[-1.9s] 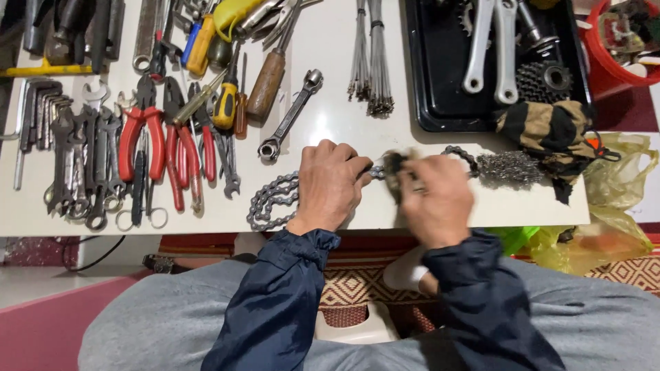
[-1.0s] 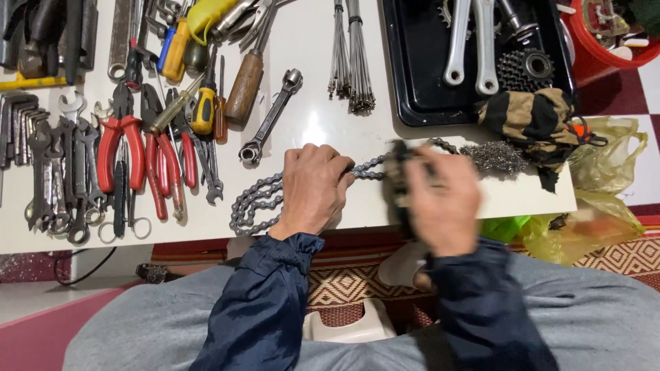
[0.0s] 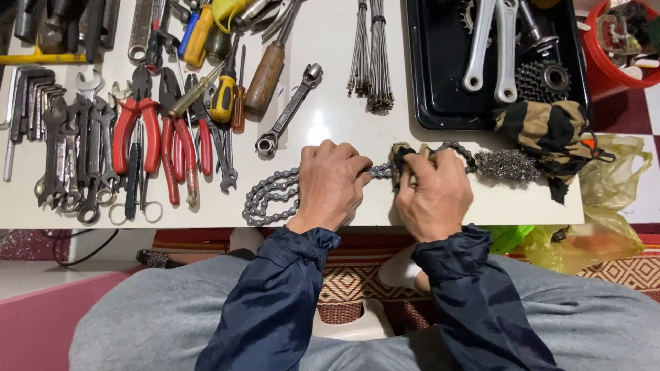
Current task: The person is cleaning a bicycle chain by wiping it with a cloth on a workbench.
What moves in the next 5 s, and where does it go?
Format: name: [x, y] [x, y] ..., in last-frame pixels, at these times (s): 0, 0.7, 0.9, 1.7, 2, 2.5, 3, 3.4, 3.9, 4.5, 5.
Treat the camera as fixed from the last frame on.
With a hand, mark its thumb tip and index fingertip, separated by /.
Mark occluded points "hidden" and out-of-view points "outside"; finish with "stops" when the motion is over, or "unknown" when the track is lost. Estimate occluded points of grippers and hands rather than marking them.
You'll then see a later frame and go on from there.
tan and black striped wiping rag: [406, 170] [401, 172] [411, 175] [382, 168] [393, 158] [420, 179] [408, 169] [404, 171] [415, 169] [398, 167] [402, 166]
right hand: [409, 166]/[409, 163] [400, 160]/[404, 155] [411, 159]/[416, 152] [382, 152]/[380, 148] [398, 144]/[390, 138] [412, 186]/[426, 172] [410, 160]/[410, 156] [405, 162]/[408, 158] [416, 156]/[416, 152] [397, 162]/[395, 160] [406, 158]/[405, 153]

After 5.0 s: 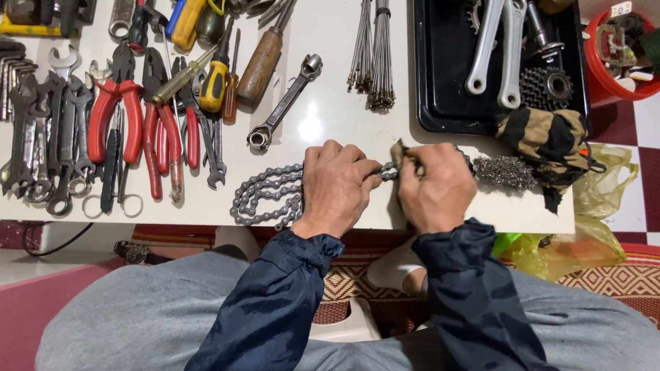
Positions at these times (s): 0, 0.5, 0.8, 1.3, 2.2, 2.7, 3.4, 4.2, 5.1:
metal bicycle chain: [309, 181] [309, 182] [315, 181] [318, 176] [308, 187] [294, 189] [293, 190] [296, 187] [306, 192]
tan and black striped wiping rag: [404, 167] [414, 166] [443, 191] [455, 202] [460, 191] [447, 169] [398, 184] [425, 188] [409, 190]
left hand: [378, 174]/[379, 172] [379, 173]/[378, 172] [393, 183]/[386, 161] [389, 183]/[387, 178] [368, 202]/[366, 198] [355, 205]/[353, 201] [366, 205]/[364, 197] [367, 199]/[364, 191] [379, 201]/[376, 198]
right hand: [409, 158]/[407, 154] [414, 159]/[415, 155] [449, 174]/[455, 165] [462, 190]/[468, 180] [462, 191]/[466, 186] [446, 165]/[451, 158] [397, 183]/[400, 179] [434, 194]/[412, 160] [389, 197]/[395, 183]

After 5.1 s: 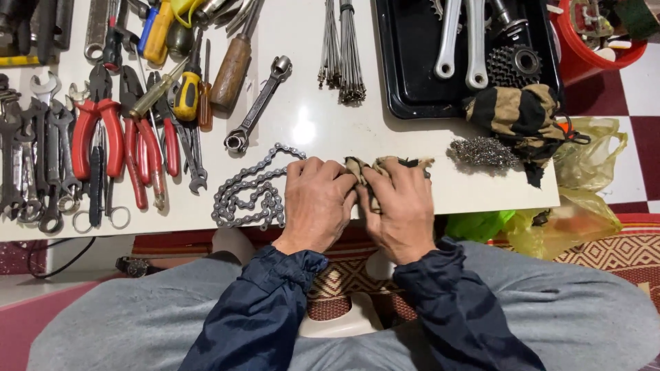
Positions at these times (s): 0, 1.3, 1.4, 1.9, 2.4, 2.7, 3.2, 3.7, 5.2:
metal bicycle chain: [283, 188] [281, 187] [281, 187] [281, 187] [284, 188] [282, 185] [298, 184] [307, 184] [315, 188]
tan and black striped wiping rag: [379, 175] [384, 181] [386, 182] [378, 178] [387, 186] [415, 184] [423, 184] [423, 174] [435, 180]
left hand: [355, 190]/[352, 187] [361, 190]/[357, 187] [362, 191]/[357, 187] [362, 190]/[359, 186] [361, 191]/[358, 187] [361, 190]/[357, 186] [375, 188]/[372, 182] [389, 183]/[386, 177] [398, 179]/[395, 173]
right hand: [362, 184]/[365, 170] [383, 184]/[382, 180] [377, 185]/[378, 183] [377, 172]/[379, 169] [379, 188]/[381, 185] [417, 166]/[424, 161] [431, 170]/[436, 165] [426, 167]/[431, 161] [435, 168]/[439, 164]

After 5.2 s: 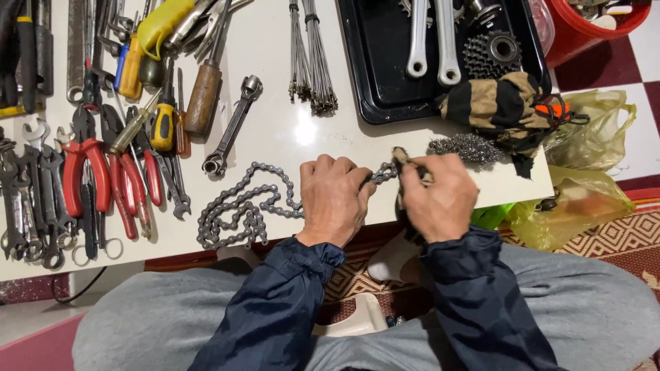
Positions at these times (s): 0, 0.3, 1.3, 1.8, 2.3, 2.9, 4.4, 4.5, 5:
metal bicycle chain: [291, 199] [289, 201] [290, 198] [289, 196] [288, 195] [279, 206] [281, 164] [282, 169] [284, 174]
tan and black striped wiping rag: [410, 180] [392, 174] [417, 177] [402, 179] [409, 173] [447, 182] [400, 198] [400, 196] [413, 191]
left hand: [372, 182]/[369, 176] [371, 185]/[367, 179] [372, 183]/[369, 178] [373, 181]/[369, 177] [372, 181]/[368, 176] [298, 207]/[280, 192] [248, 181]/[260, 143] [278, 177]/[283, 136] [307, 180]/[307, 151]
right hand: [409, 167]/[413, 163] [391, 172]/[393, 166] [414, 163]/[415, 159] [399, 167]/[399, 164] [413, 162]/[416, 149] [376, 182]/[361, 171] [401, 164]/[391, 158] [401, 165]/[385, 163] [411, 139]/[402, 138]

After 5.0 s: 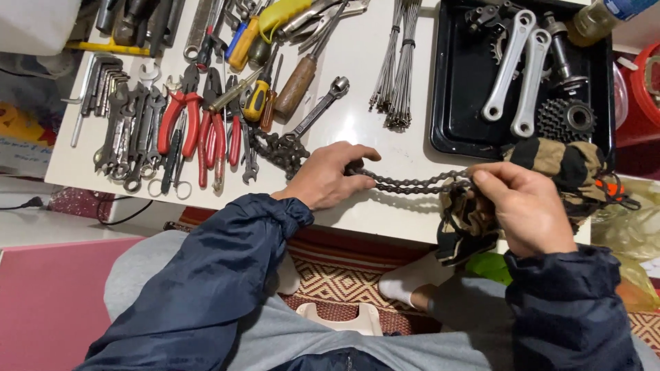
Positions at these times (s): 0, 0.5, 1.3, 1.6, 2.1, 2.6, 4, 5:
metal bicycle chain: [351, 171] [344, 188] [333, 182] [329, 183] [325, 178] [326, 181] [337, 181] [339, 178]
tan and black striped wiping rag: [464, 222] [453, 230] [458, 212] [486, 208] [405, 197] [440, 203] [456, 220] [462, 216]
left hand: [373, 182]/[378, 157] [363, 198]/[357, 182] [383, 190]/[378, 183] [375, 193]/[373, 179] [384, 197]/[380, 189] [395, 205]/[390, 183] [409, 198]/[403, 190] [409, 198]/[404, 187]
right hand: [477, 174]/[468, 171] [438, 190]/[438, 174] [443, 233]/[461, 201] [486, 208]/[501, 192] [404, 200]/[405, 187] [450, 196]/[456, 187] [453, 217]/[471, 206] [452, 222]/[477, 199]

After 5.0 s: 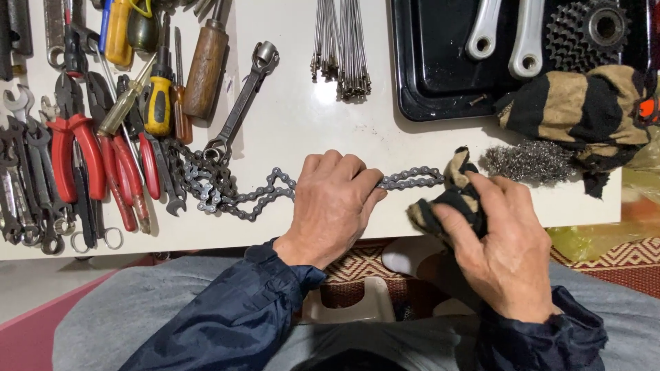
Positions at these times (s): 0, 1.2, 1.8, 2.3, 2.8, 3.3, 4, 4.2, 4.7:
tan and black striped wiping rag: [452, 202] [426, 180] [433, 186] [411, 192] [404, 188] [412, 192] [429, 191] [422, 192] [415, 195]
left hand: [383, 190]/[374, 179] [380, 192]/[369, 186] [366, 188]/[354, 190] [371, 194]/[359, 192] [373, 193]/[360, 190] [365, 193]/[351, 193] [376, 190]/[362, 188] [375, 190]/[362, 188] [374, 192]/[372, 184]
right hand: [440, 214]/[470, 176] [420, 170]/[429, 159] [434, 167]/[443, 154] [419, 176]/[423, 160] [404, 178]/[406, 163] [429, 175]/[436, 159] [430, 187]/[440, 171] [427, 183]/[434, 168] [427, 179]/[429, 165]

